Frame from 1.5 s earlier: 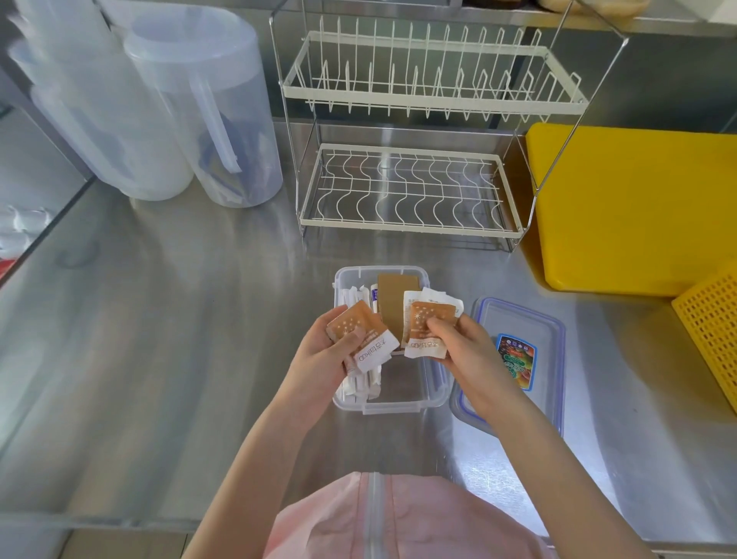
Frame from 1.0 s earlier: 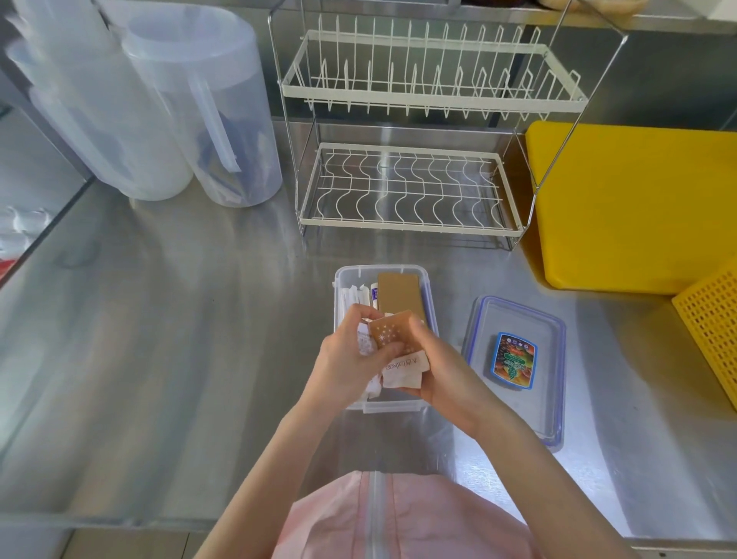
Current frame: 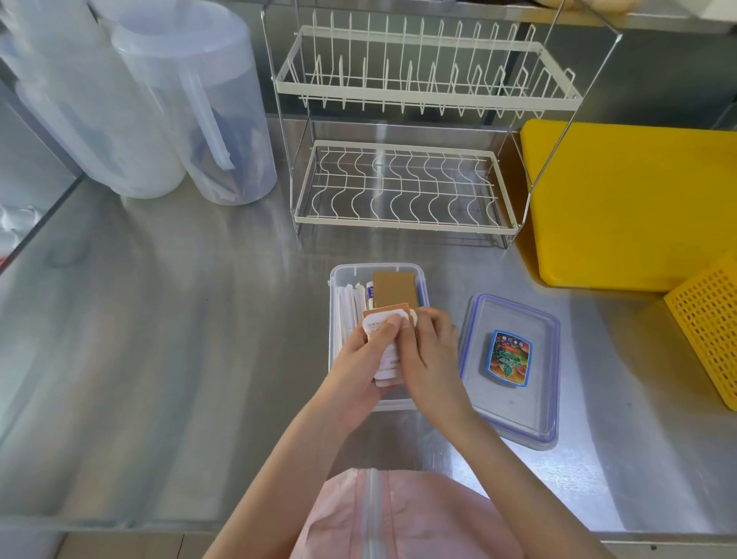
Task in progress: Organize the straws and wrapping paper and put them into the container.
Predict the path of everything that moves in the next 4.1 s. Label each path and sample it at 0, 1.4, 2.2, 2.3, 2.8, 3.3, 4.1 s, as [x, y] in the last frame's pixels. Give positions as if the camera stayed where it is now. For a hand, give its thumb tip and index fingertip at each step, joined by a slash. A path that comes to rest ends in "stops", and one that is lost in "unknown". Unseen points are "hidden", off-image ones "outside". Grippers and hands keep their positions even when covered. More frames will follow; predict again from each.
small brown and white paper packets: [388, 338] [413, 359] [398, 381] [397, 383] [391, 382] [390, 383] hidden
left hand: [401, 315]/[415, 310] [401, 365]/[405, 340] [382, 373]/[392, 367] [379, 374]/[389, 367] [368, 368]/[377, 352] [368, 368]/[379, 352] [480, 336]/[473, 307]
right hand: [398, 315]/[387, 317] [425, 341]/[424, 337] [424, 363]/[412, 353] [420, 363]/[406, 351] [414, 363]/[406, 363] [407, 365]/[394, 362] [514, 356]/[531, 318]

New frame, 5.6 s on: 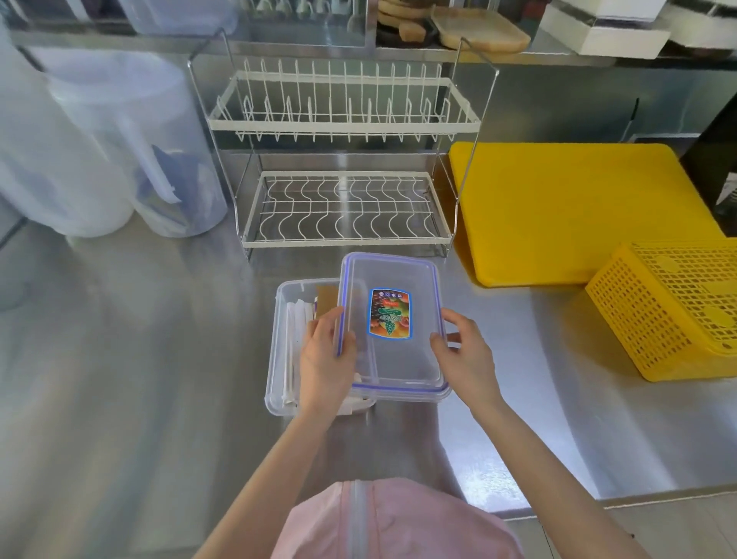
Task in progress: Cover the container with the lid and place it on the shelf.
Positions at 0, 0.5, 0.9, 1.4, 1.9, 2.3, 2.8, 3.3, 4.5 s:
clear plastic container: [313, 346] [313, 346] [313, 346] [313, 346] [313, 346] [313, 346] [334, 338] [339, 367] [337, 364]
clear blue-rimmed lid with colorful label: [391, 324] [326, 341] [323, 343] [325, 339] [328, 331] [328, 331] [336, 329] [342, 361] [341, 355]
left hand: [345, 330]/[340, 304] [279, 361]/[274, 333] [276, 363]/[273, 336] [279, 356]/[276, 330] [284, 347]/[280, 324] [285, 345]/[280, 323] [299, 344]/[285, 325] [283, 324]/[250, 310] [277, 339]/[275, 336]
right hand: [433, 329]/[437, 305] [367, 342]/[373, 316] [362, 345]/[370, 319] [361, 339]/[371, 315] [365, 332]/[385, 330] [365, 334]/[375, 333] [377, 324]/[382, 322] [368, 320]/[363, 304] [392, 351]/[399, 342]

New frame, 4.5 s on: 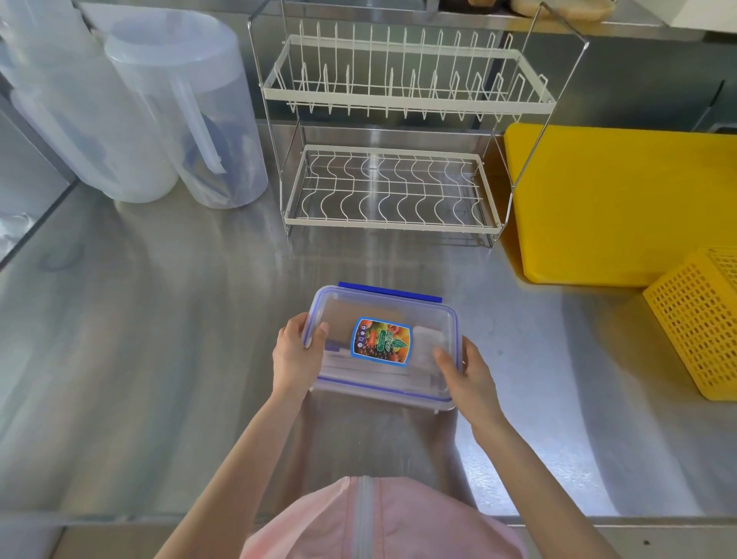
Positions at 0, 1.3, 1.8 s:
clear plastic container: [382, 354] [393, 176] [390, 175]
clear blue-rimmed lid with colorful label: [382, 343] [392, 167] [390, 167]
left hand: [319, 321]/[315, 317] [333, 157]/[335, 153] [337, 163]/[337, 158]
right hand: [436, 344]/[442, 334] [445, 162]/[444, 151] [438, 163]/[444, 153]

